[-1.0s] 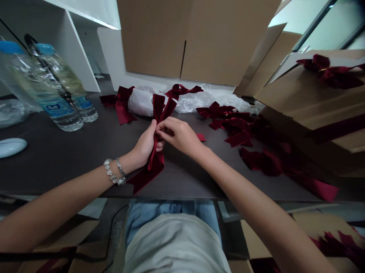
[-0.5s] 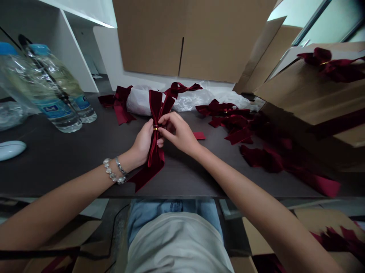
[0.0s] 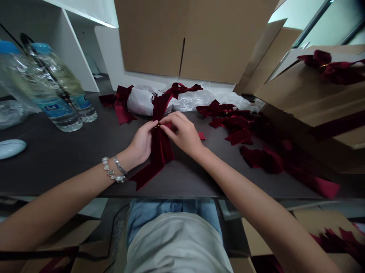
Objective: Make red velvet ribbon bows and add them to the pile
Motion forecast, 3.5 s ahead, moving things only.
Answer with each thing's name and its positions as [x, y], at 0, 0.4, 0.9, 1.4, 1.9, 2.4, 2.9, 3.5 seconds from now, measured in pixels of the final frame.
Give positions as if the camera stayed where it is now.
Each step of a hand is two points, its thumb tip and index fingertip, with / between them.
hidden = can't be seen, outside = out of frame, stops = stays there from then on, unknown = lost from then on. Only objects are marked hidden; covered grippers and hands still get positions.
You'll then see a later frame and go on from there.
left hand: [159, 121]/[160, 122] [163, 119]/[164, 121] [163, 120]/[164, 119] [168, 127]/[164, 126] [167, 128]/[163, 130] [168, 127]/[165, 125] [168, 129]/[164, 129] [167, 124]/[163, 118]
right hand: [163, 126]/[161, 125] [164, 124]/[163, 124] [165, 123]/[165, 122] [169, 123]/[164, 122] [166, 124]/[166, 126] [167, 123]/[165, 122] [167, 125]/[166, 126] [170, 120]/[167, 118]

